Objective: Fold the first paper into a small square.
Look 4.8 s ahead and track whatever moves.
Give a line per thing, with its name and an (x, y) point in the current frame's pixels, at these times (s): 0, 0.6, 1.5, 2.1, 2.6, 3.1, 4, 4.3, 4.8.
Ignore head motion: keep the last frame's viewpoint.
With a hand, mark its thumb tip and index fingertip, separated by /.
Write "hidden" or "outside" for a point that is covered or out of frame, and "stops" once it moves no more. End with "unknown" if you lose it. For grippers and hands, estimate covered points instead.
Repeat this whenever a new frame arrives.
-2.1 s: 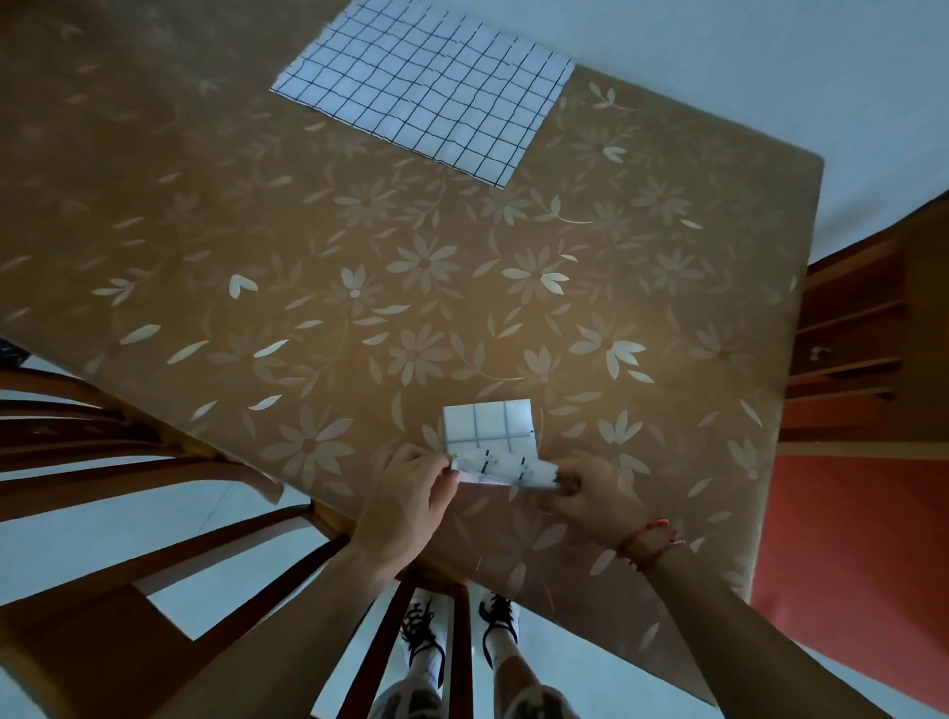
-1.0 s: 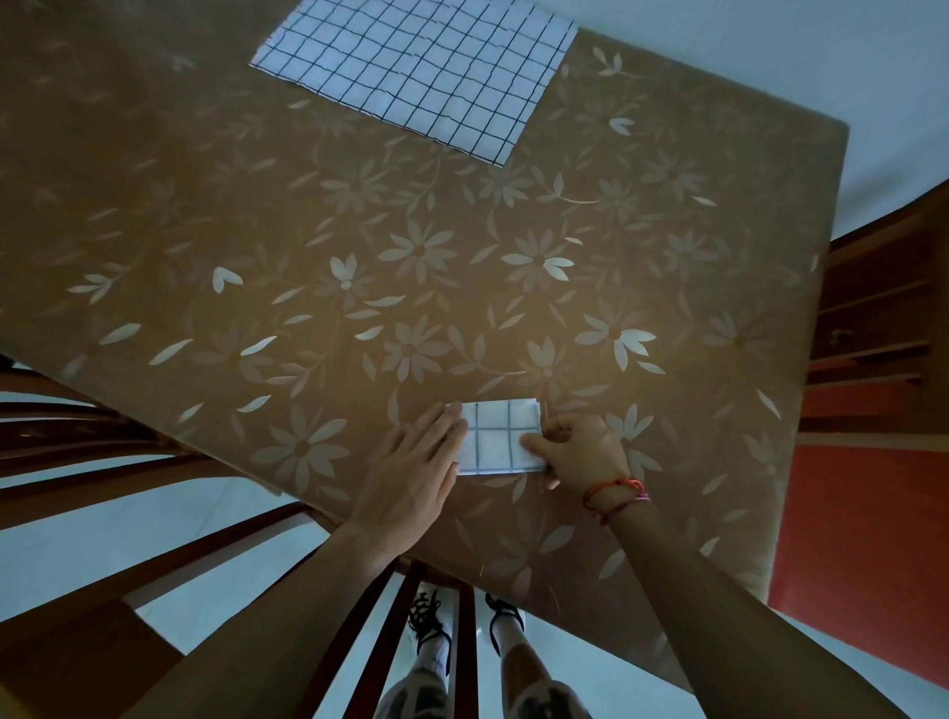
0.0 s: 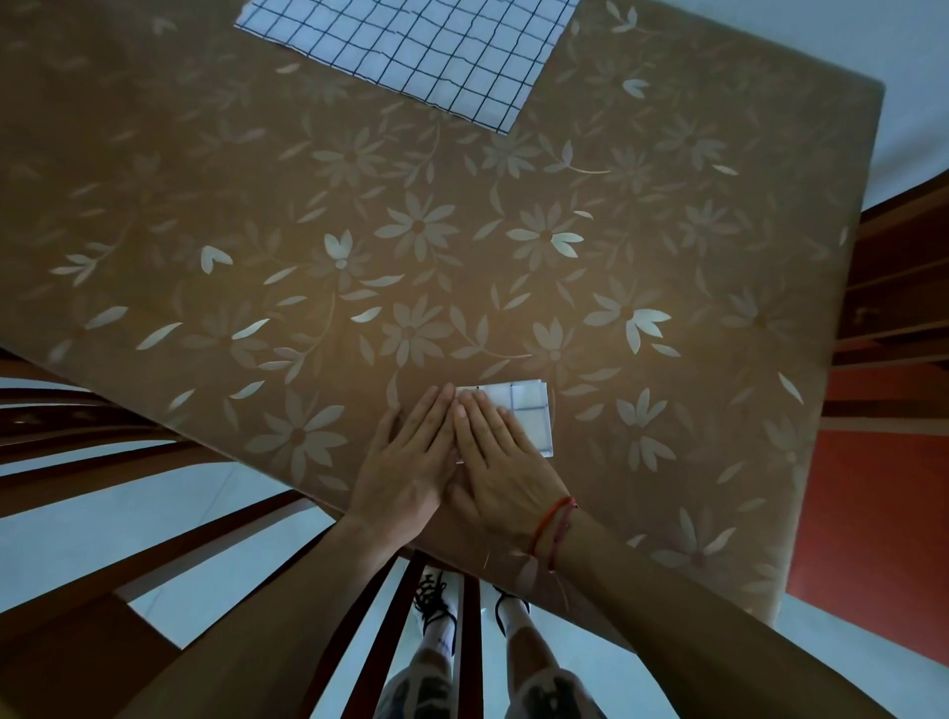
small folded white checked paper: (507, 418) (499, 421) (518, 411) (675, 377) (716, 350) (728, 331) (706, 327) (712, 321) (721, 330)
left hand: (453, 459)/(454, 402) (457, 447)/(454, 400) (467, 404)/(471, 408) (604, 357)/(612, 349) (652, 324)/(654, 317) (665, 314)/(669, 304) (684, 323)/(699, 291) (682, 333)/(687, 294) (687, 323)/(683, 279)
right hand: (451, 467)/(464, 407) (510, 452)/(537, 392) (552, 414)/(545, 392) (721, 395)/(733, 396) (759, 367)/(765, 370) (763, 345)/(778, 347) (733, 412)/(749, 405) (706, 338)/(721, 306) (726, 352)/(751, 314)

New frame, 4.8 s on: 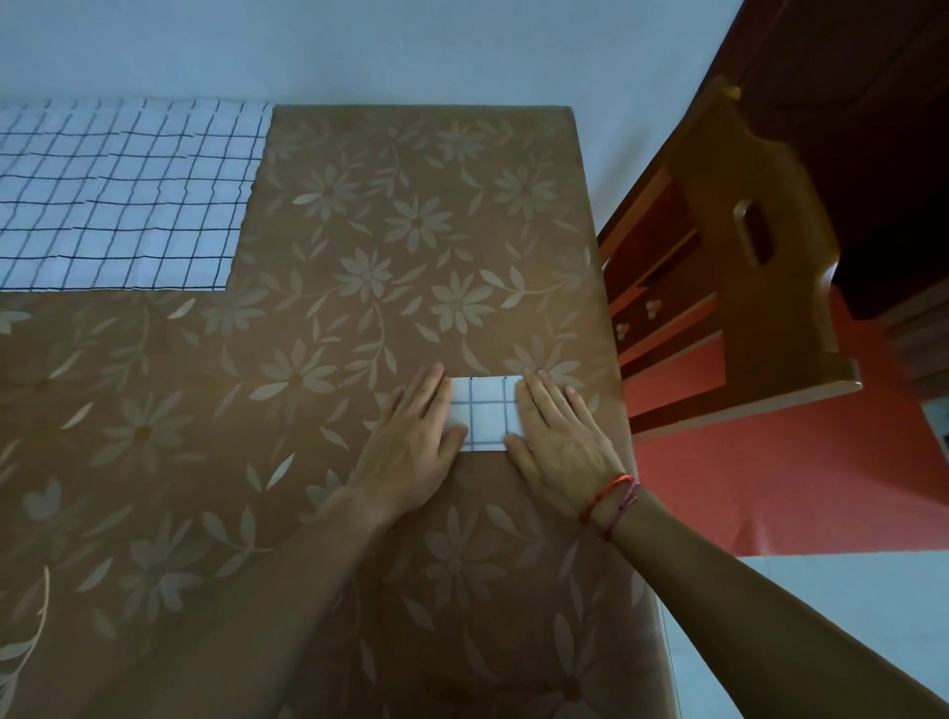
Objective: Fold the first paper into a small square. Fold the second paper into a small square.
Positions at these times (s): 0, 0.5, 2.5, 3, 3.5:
small folded white checked paper: (492, 414) (490, 413) (462, 410) stops
left hand: (460, 419)/(444, 371) (437, 416)/(429, 428) (255, 488)/(218, 414) unknown
right hand: (510, 432)/(523, 378) (541, 412)/(536, 412) (393, 413)/(430, 373) unknown

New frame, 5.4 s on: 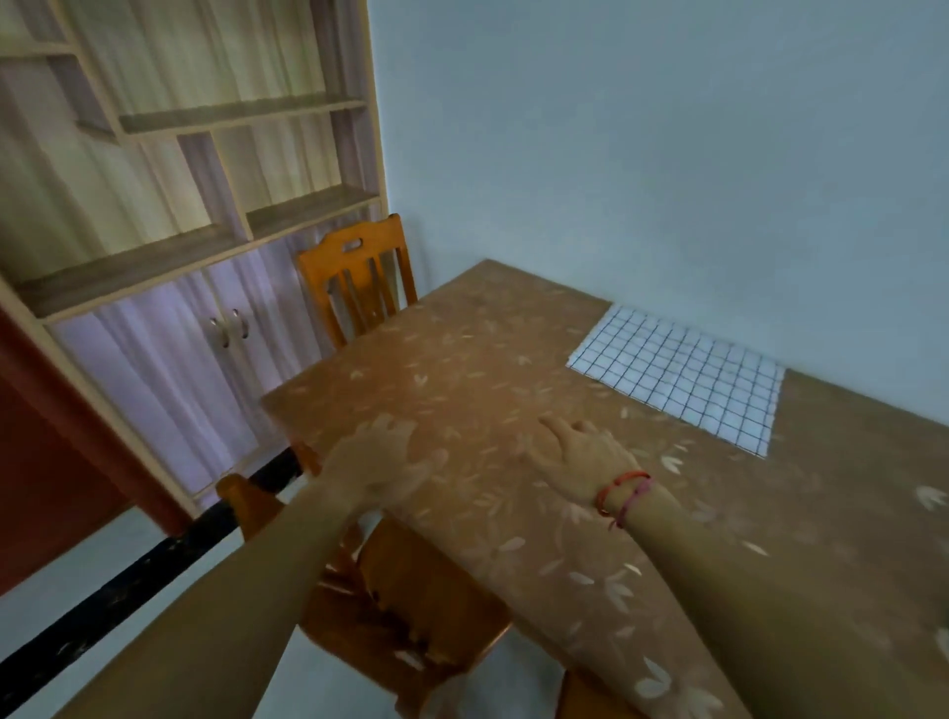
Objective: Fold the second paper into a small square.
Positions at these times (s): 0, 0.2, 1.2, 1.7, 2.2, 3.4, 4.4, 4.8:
white checked paper sheet: (682, 375) (682, 375) (682, 375) (682, 375) (682, 375) (648, 399) (583, 458) (591, 505)
left hand: (443, 449)/(412, 420) (475, 434)/(456, 411) (555, 400)/(549, 388) (603, 403)/(601, 385) (622, 392)/(621, 370) (569, 387)/(575, 385) (499, 467)/(521, 453) (472, 450)/(484, 452)
right hand: (512, 446)/(533, 418) (543, 436)/(565, 420) (619, 423)/(650, 416) (659, 423)/(682, 415) (689, 423)/(710, 417) (718, 468)/(720, 467) (563, 493)/(551, 476) (607, 553)/(586, 527)

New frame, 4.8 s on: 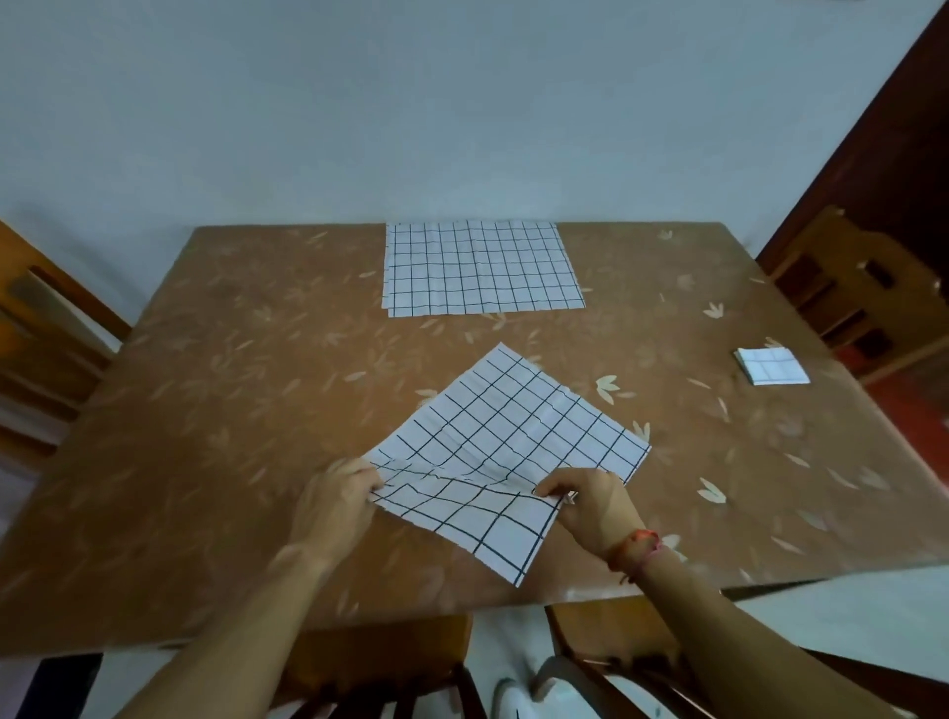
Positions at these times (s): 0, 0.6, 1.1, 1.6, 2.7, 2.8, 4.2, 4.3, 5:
white checked paper sheet: (507, 455) (468, 476) (507, 492) (546, 477) (477, 485) (479, 487) stops
left hand: (365, 498)/(381, 491) (312, 532)/(316, 531) (369, 517)/(376, 520) (451, 459)/(446, 439) (379, 533)/(368, 509) (380, 532)/(369, 508) (446, 605)/(431, 550) (425, 604)/(408, 552) (422, 595)/(405, 550)

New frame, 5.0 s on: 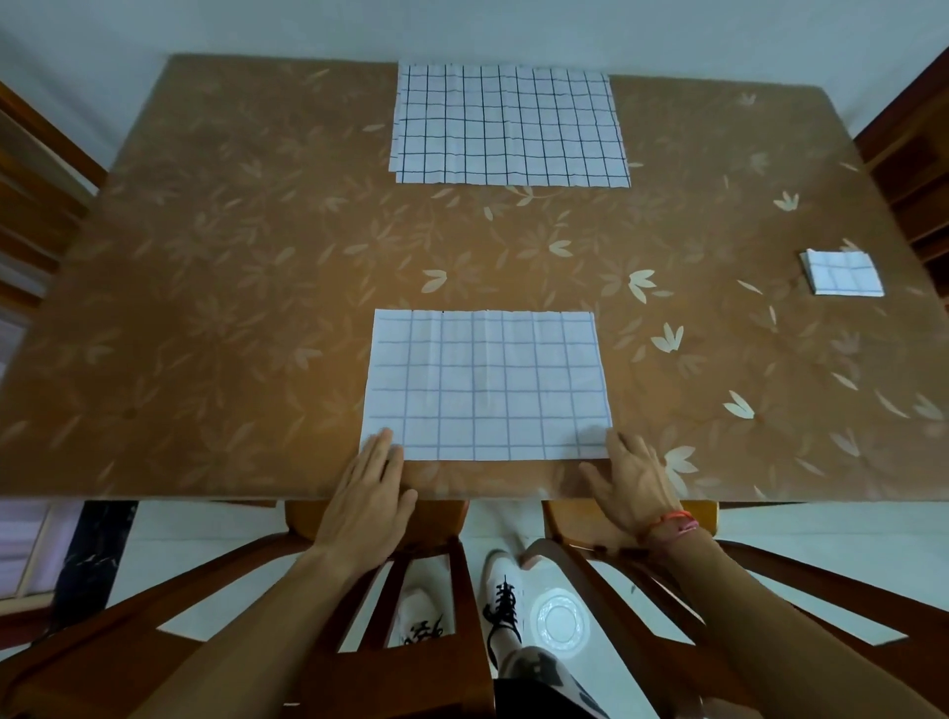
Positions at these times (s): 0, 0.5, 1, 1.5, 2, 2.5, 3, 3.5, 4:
white checked paper sheet: (486, 384) (488, 383) (489, 382) (511, 376) (492, 385) (489, 421) (467, 409) (468, 385) (460, 382)
left hand: (414, 480)/(399, 436) (464, 473)/(465, 432) (464, 472)/(465, 431) (511, 462)/(500, 408) (514, 469)/(520, 421) (446, 491)/(496, 454) (412, 469)/(439, 454) (397, 400)/(399, 425) (415, 437)/(386, 405)
right hand: (586, 462)/(601, 435) (613, 401)/(610, 421) (588, 389)/(600, 409) (608, 402)/(616, 409) (589, 457)/(577, 425) (649, 498)/(650, 487) (636, 463)/(635, 443) (542, 400)/(547, 396) (537, 387)/(545, 388)

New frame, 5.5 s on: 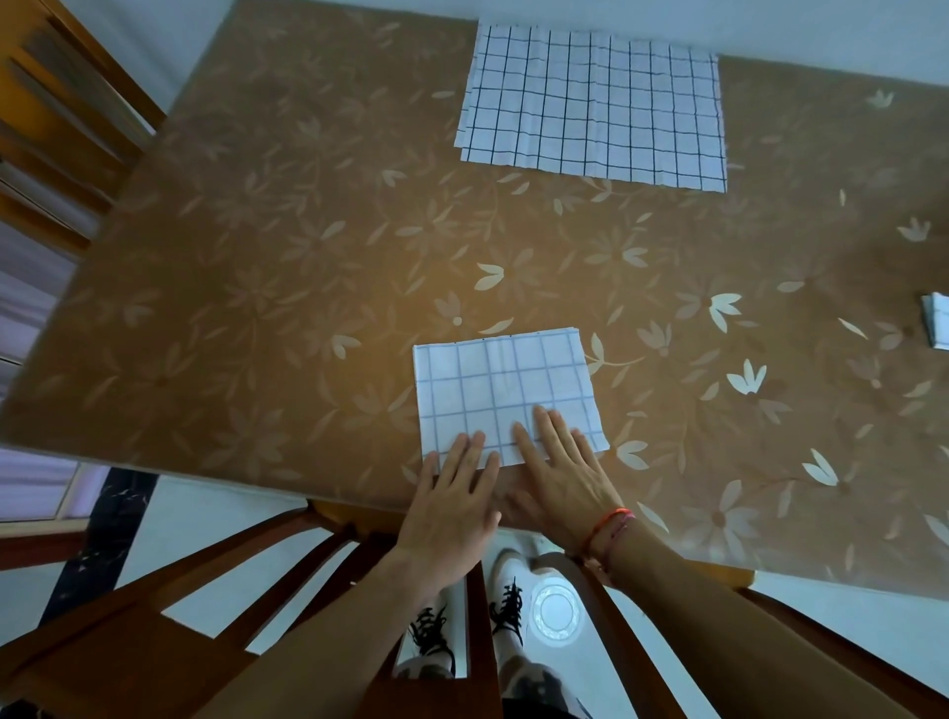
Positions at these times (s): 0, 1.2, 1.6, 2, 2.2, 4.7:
white checked paper sheet: (506, 397) (505, 395) (505, 399) (505, 399) (505, 399) (532, 453)
left hand: (497, 502)/(493, 446) (483, 511)/(473, 449) (479, 515)/(461, 452) (481, 522)/(465, 451) (479, 515)/(466, 448) (457, 501)/(475, 478)
right hand: (508, 486)/(522, 426) (483, 522)/(495, 454) (556, 508)/(593, 446) unknown

